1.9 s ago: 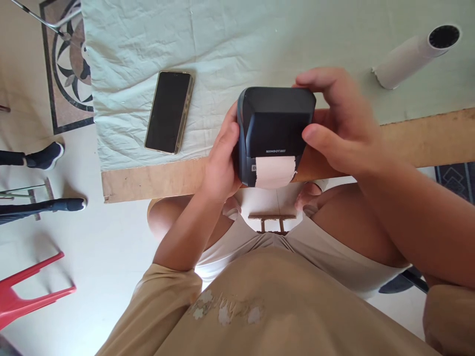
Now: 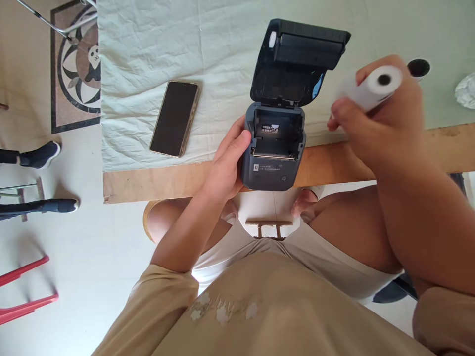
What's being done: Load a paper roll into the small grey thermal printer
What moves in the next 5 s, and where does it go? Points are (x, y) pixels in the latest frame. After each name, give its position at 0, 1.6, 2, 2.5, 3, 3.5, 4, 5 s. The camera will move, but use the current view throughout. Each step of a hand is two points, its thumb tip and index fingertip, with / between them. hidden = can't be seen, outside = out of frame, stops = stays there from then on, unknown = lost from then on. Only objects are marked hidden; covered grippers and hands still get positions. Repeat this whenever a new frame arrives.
white paper roll with narrow core: (369, 92) (330, 104) stops
white paper roll with wide core: (417, 70) (314, 126) (276, 129) (274, 148) (273, 166) (271, 179) (273, 174) (280, 149)
left hand: (249, 123)/(263, 121) (255, 128)/(259, 117) (253, 142)/(258, 116) (267, 161)/(261, 115) (270, 161)/(259, 116) (272, 156)/(260, 116) (235, 116)/(260, 107) (267, 144)/(276, 116)
right hand: (321, 109)/(343, 90) (288, 156)/(301, 128) (292, 128)/(291, 137) (308, 146)/(302, 118) (289, 149)/(294, 151) (279, 166)/(283, 107) (285, 160)/(289, 92) (280, 158)/(272, 129)

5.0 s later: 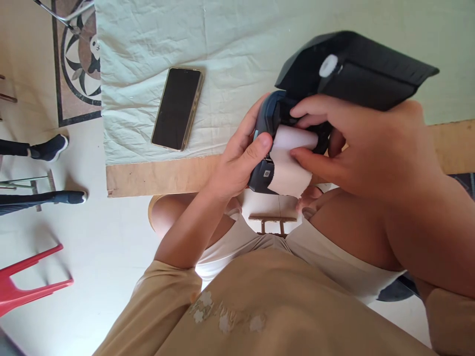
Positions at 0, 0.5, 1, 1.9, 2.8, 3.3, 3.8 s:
small grey thermal printer: (289, 136) (276, 128) (279, 127) (279, 132) (277, 132) (283, 128) (278, 130)
white paper roll with narrow core: (355, 88) (355, 88) (355, 88) (304, 115) (283, 122) (284, 133) (279, 169)
white paper roll with wide core: (295, 141) (356, 108) (442, 61) stops
left hand: (279, 136)/(288, 105) (227, 95)/(272, 109) (244, 86)/(272, 114) (254, 106)/(272, 104) (252, 110)/(271, 106) (278, 153)/(259, 94) (259, 145)/(259, 96)

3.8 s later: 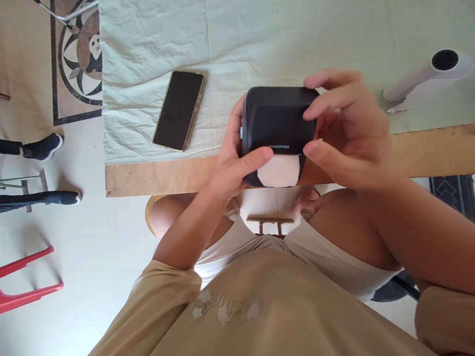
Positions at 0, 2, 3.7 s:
white paper roll with narrow core: (279, 169) (364, 117) (353, 102)
left hand: (260, 146)/(260, 100) (259, 109)/(271, 106) (262, 111)/(272, 105)
right hand: (294, 147)/(289, 122) (361, 109)/(347, 74) unknown

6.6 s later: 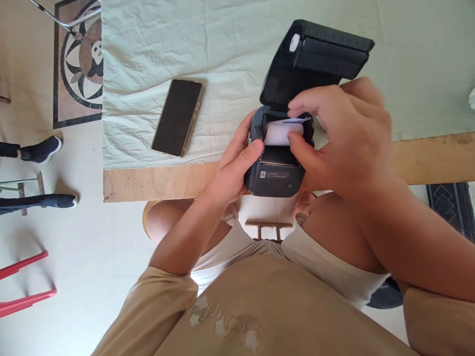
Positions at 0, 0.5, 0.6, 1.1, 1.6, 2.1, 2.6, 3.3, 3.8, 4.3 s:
left hand: (254, 142)/(272, 113) (259, 141)/(272, 113) (263, 142)/(272, 114) (248, 136)/(263, 115) (265, 159)/(260, 121) (267, 175)/(262, 116) (258, 178)/(258, 116) (272, 158)/(268, 120) (248, 126)/(267, 132) (250, 121)/(258, 144)
right hand: (298, 129)/(287, 115) (309, 119)/(290, 113) (305, 119)/(286, 114) (319, 142)/(297, 140) (292, 155)/(290, 149) (320, 124)/(344, 29) (288, 159)/(281, 140) (279, 166)/(280, 112) (279, 164)/(281, 110) (283, 171)/(288, 108)

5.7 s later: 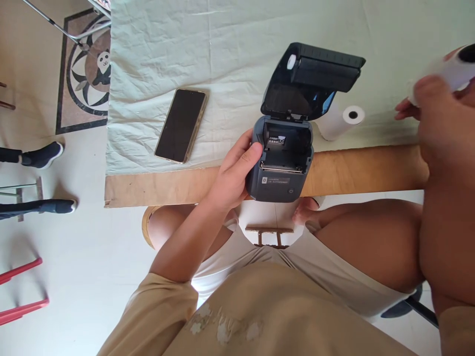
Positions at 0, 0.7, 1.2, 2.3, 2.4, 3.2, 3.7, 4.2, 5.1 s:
white paper roll with narrow core: (341, 122) (345, 118) (379, 105) hidden hidden (278, 162) (283, 164) (281, 182) (284, 187)
white paper roll with wide core: (449, 74) (423, 89) stops
left hand: (266, 135)/(271, 133) (258, 134)/(272, 137) (269, 134)/(275, 134) (264, 133)/(271, 133) (264, 133)/(271, 132) (280, 164)/(264, 122) (284, 175)/(263, 121) (283, 173)/(254, 116) (262, 147)/(267, 119)
right hand: (402, 77)/(419, 61) (338, 135)/(348, 105) (357, 112)/(370, 81) unknown

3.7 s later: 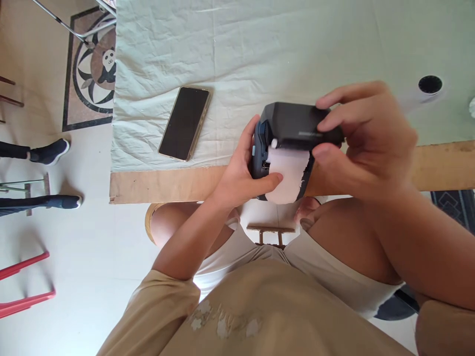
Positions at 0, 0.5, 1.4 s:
white paper roll with narrow core: (287, 162) (285, 180) (287, 186)
left hand: (287, 174)/(266, 120) (286, 172)/(258, 114) (265, 145)/(271, 117)
right hand: (315, 142)/(313, 129) (296, 160)/(299, 153) (290, 160)/(288, 115)

